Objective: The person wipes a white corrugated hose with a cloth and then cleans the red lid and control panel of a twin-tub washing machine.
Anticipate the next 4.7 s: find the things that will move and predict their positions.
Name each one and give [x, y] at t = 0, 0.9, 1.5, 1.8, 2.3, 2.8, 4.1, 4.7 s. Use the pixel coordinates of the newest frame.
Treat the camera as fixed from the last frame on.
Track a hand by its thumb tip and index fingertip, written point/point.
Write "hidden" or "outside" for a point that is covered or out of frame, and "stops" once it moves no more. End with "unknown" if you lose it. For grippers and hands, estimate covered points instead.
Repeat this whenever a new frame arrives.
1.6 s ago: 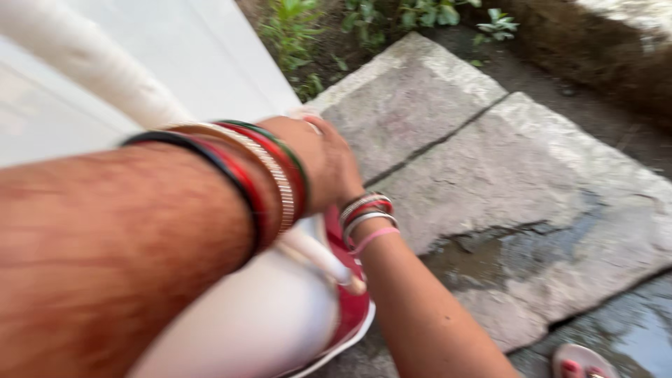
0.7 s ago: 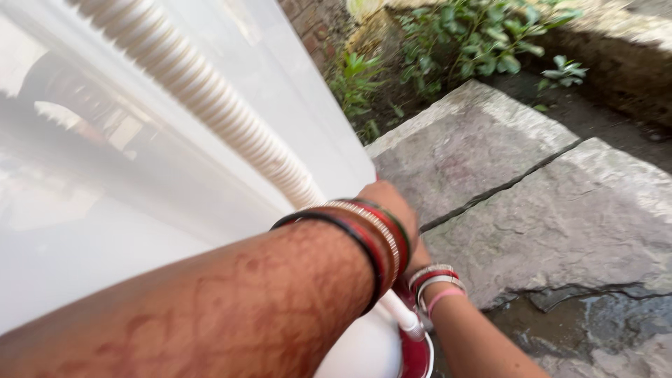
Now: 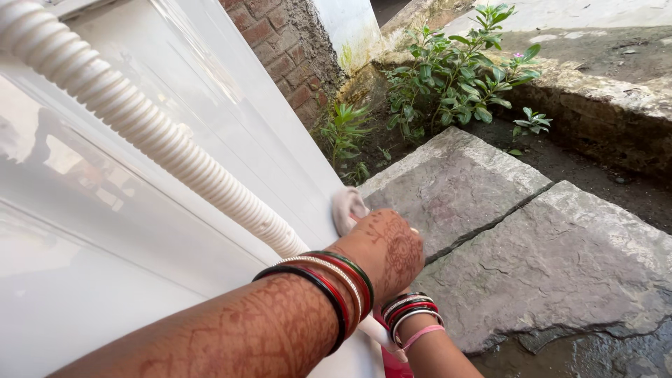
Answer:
white corrugated hose: [215, 189] [206, 199] outside outside outside [97, 31] outside outside
pale beige cloth: [349, 208] [364, 314] [374, 189] [284, 114] [216, 149] [175, 204] [336, 244] [318, 266]
left hand: [389, 250]/[379, 245] [397, 248]/[400, 241] [333, 98]/[337, 60] [185, 93]/[192, 10] [23, 50]/outside [17, 113]/[100, 56] unknown
right hand: [356, 246]/[354, 238] [370, 191]/[371, 175] [401, 67]/[373, 27] [295, 86]/outside [263, 95]/outside [161, 196]/[203, 68] [304, 159]/[310, 71] [306, 165]/[288, 69]

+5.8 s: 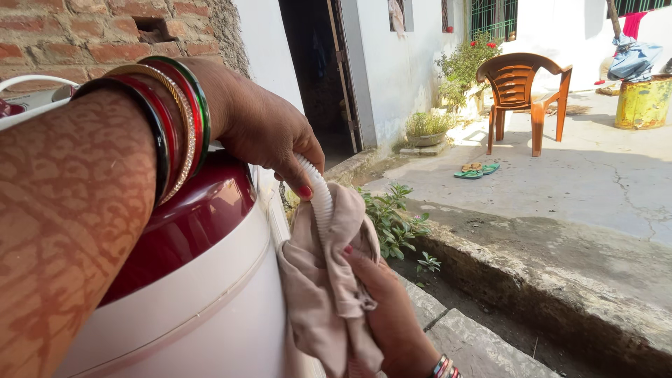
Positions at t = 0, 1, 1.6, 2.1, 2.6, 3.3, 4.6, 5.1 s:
white corrugated hose: [319, 194] [310, 191] [277, 209] [231, 147] [299, 203] [291, 218] [280, 238] [284, 247]
pale beige cloth: [328, 278] [322, 264] [312, 252] [322, 264] [349, 291] [346, 290] [357, 306] [369, 319]
left hand: [311, 197]/[305, 183] [301, 195]/[297, 179] [260, 220]/[276, 207] [282, 240]/[283, 229] [326, 260]/[315, 224] [310, 242]/[310, 225] [293, 261]/[315, 269] [302, 267]/[316, 273]
right hand: [347, 250]/[329, 237] [324, 262]/[328, 232] [314, 283]/[324, 238] [319, 281]/[331, 242] [337, 325]/[353, 269] [355, 323]/[355, 277] [360, 346]/[367, 310] [355, 342]/[352, 310]

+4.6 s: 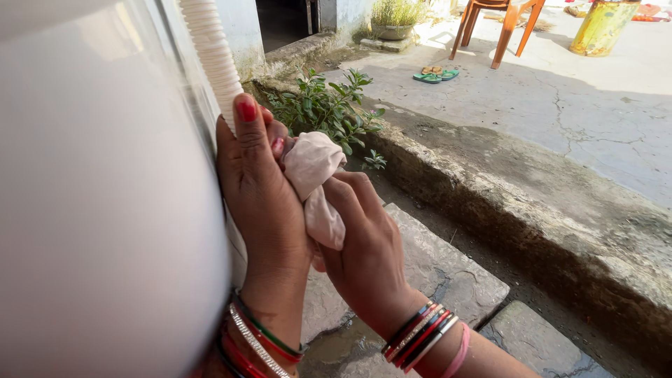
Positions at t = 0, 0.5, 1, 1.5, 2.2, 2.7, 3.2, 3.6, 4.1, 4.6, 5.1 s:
white corrugated hose: [224, 79] [229, 95] [245, 109] [232, 112] [226, 122] [233, 129] [243, 136] [233, 141] [225, 143] [234, 148] [240, 145]
pale beige cloth: [315, 181] [326, 197] [331, 243] [335, 209] [347, 253] [334, 218] [330, 207] [338, 211] [355, 255] [347, 225] [351, 251]
left hand: [239, 104]/[268, 125] [252, 115]/[270, 132] [271, 121]/[280, 137] [263, 123]/[276, 141] [249, 122]/[268, 149] [258, 126]/[272, 158] [274, 129]/[285, 157] [263, 130]/[277, 167] [247, 135]/[271, 163] [269, 136]/[278, 163] [267, 140]/[283, 175]
right hand: [314, 220]/[325, 186] [309, 217]/[307, 188] [322, 209]/[303, 207] [320, 219]/[316, 198] [344, 204]/[318, 217] [320, 217]/[309, 215] [315, 231]/[323, 201] [325, 237]/[329, 216] [348, 217]/[333, 234] [331, 230]/[323, 206] [342, 210]/[326, 221]

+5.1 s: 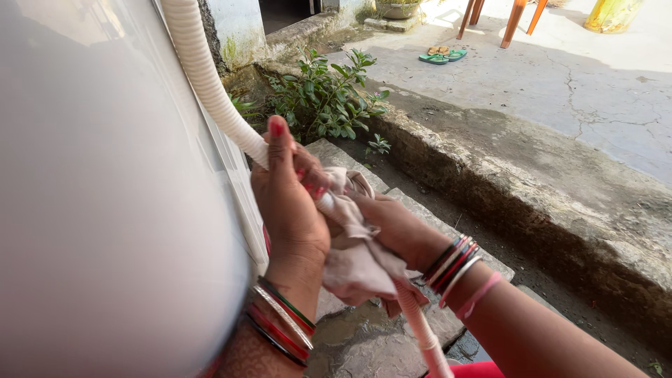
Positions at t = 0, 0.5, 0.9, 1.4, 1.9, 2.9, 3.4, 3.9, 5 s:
white corrugated hose: [237, 130] [237, 134] [228, 130] [231, 130] [236, 134] [235, 129] [216, 123] [216, 122] [226, 132]
pale beige cloth: [355, 239] [358, 239] [336, 199] [339, 200] [349, 219] [366, 252] [338, 209] [333, 204] [364, 258]
left hand: [265, 125]/[283, 162] [271, 124]/[287, 162] [256, 117]/[272, 157] [255, 113]/[271, 154] [278, 120]/[289, 145] [275, 117]/[287, 149] [255, 119]/[269, 147] [248, 114]/[264, 145] [262, 119]/[282, 150]
right hand: [346, 198]/[329, 208] [351, 194]/[333, 206] [328, 215]/[329, 194] [327, 225]/[332, 195] [337, 216]/[331, 212] [359, 207]/[342, 223] [331, 245]/[333, 203] [332, 247]/[337, 199] [350, 222]/[340, 229]

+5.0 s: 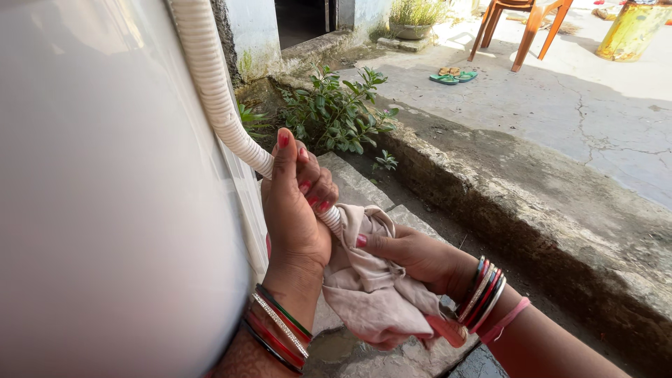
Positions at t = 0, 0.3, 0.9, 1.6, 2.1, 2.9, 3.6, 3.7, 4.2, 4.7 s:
white corrugated hose: [244, 146] [243, 149] [249, 154] [244, 153] [252, 147] [257, 151] [243, 151] [245, 153] [237, 151] [232, 153]
pale beige cloth: [370, 275] [344, 219] [347, 214] [347, 219] [354, 257] [358, 236] [356, 228] [365, 245] [356, 270] [367, 288]
left hand: [279, 136]/[296, 165] [277, 135]/[290, 160] [288, 140]/[300, 163] [281, 138]/[296, 163] [298, 135]/[306, 162] [305, 143]/[314, 165] [273, 134]/[291, 158] [273, 134]/[291, 158] [264, 129]/[280, 152] [257, 131]/[276, 156]
right hand: [357, 238]/[347, 245] [332, 257]/[341, 219] [335, 247]/[341, 207] [338, 256]/[340, 219] [339, 253]/[335, 253] [343, 243]/[339, 242] [347, 251]/[345, 229] [353, 240]/[344, 230] [347, 260]/[336, 255] [358, 225]/[336, 245]

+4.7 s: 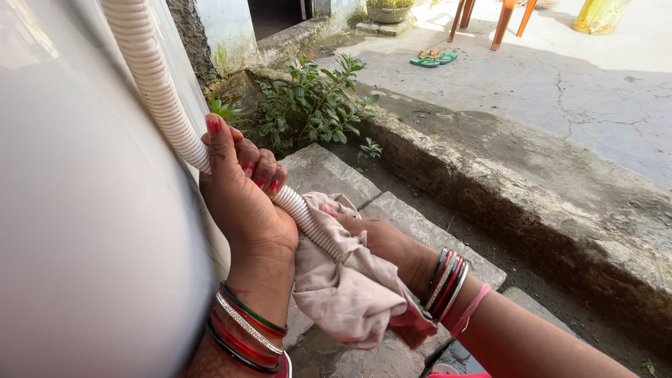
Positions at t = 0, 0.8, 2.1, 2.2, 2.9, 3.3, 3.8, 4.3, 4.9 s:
white corrugated hose: [189, 145] [218, 145] [237, 106] [229, 109] [205, 118] [198, 115] [197, 112] [187, 105] [218, 104]
pale beige cloth: [346, 275] [356, 213] [318, 198] [316, 199] [291, 196] [330, 214] [330, 209] [307, 205] [356, 211]
left hand: [210, 119]/[235, 145] [252, 126]/[262, 140] [269, 134]/[290, 135] [269, 138]/[288, 137] [239, 134]/[252, 143] [211, 135]/[245, 157] [209, 127]/[244, 155] [199, 130]/[241, 152] [228, 116]/[262, 146]
right hand: [333, 212]/[312, 234] [347, 205]/[336, 201] [309, 206]/[322, 168] [303, 207]/[317, 164] [294, 217]/[298, 179] [318, 194]/[306, 197] [318, 204]/[307, 208] [304, 219]/[312, 192] [350, 164]/[333, 181]

